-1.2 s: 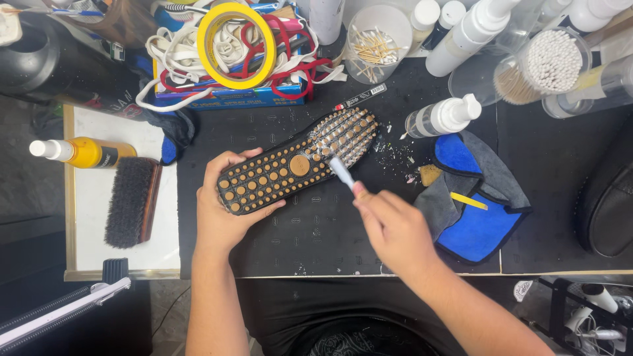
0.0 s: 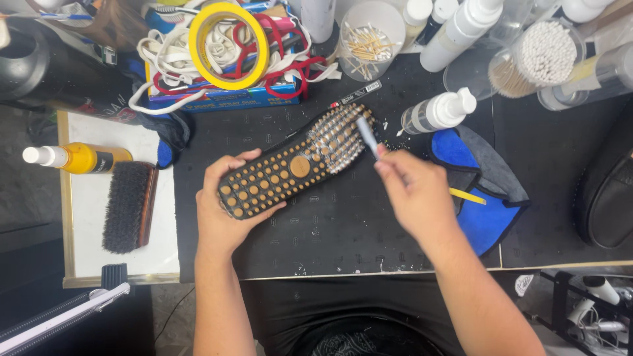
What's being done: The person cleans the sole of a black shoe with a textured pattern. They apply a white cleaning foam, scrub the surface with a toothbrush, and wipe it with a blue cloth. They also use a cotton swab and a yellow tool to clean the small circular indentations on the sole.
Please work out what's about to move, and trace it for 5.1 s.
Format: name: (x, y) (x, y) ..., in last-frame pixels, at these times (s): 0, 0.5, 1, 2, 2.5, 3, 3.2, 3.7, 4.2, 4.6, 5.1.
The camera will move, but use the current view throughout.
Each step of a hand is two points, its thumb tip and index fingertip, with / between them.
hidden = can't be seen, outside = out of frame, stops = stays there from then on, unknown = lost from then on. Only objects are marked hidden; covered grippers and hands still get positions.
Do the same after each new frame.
white toothbrush: (379, 151) (367, 146) (347, 166) (415, 145) (421, 140) stops
blue and gray cloth: (477, 191) (477, 191) (477, 191) (477, 191) (502, 181) (573, 174) (435, 170) (338, 120) (343, 127) (340, 144) (347, 151)
thin flat yellow tool: (467, 196) (467, 196) (467, 196) (467, 196) (521, 184) (492, 195) (478, 201) (438, 217) stops
right hand: (380, 168)/(379, 162) (360, 167)/(359, 158) (356, 167)/(355, 154) (423, 178)/(431, 149) (549, 162)/(560, 161) (594, 212)/(628, 189) (399, 213)/(412, 177) (329, 130)/(330, 117) (317, 169)/(324, 162) (316, 165)/(316, 126) (339, 183)/(332, 158)

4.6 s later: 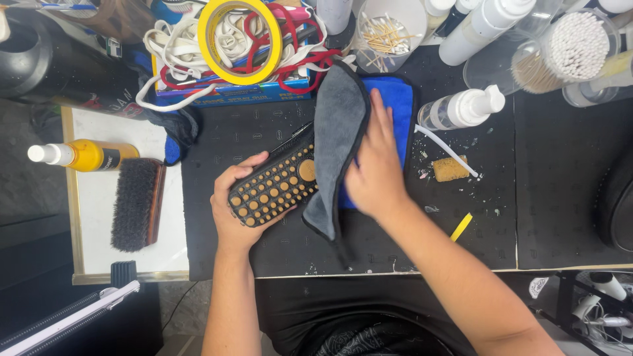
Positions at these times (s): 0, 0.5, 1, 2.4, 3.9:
blue and gray cloth: (354, 143) (362, 151) (370, 143) (370, 164) (374, 167)
left hand: (297, 206)/(248, 169) (287, 207)/(250, 173) (288, 212)/(245, 173) (289, 209)/(241, 168) (283, 210)/(250, 176)
right hand: (331, 166)/(331, 125) (355, 185)/(349, 160) (360, 175)/(353, 144) (361, 149)/(369, 141) (379, 139)/(390, 132)

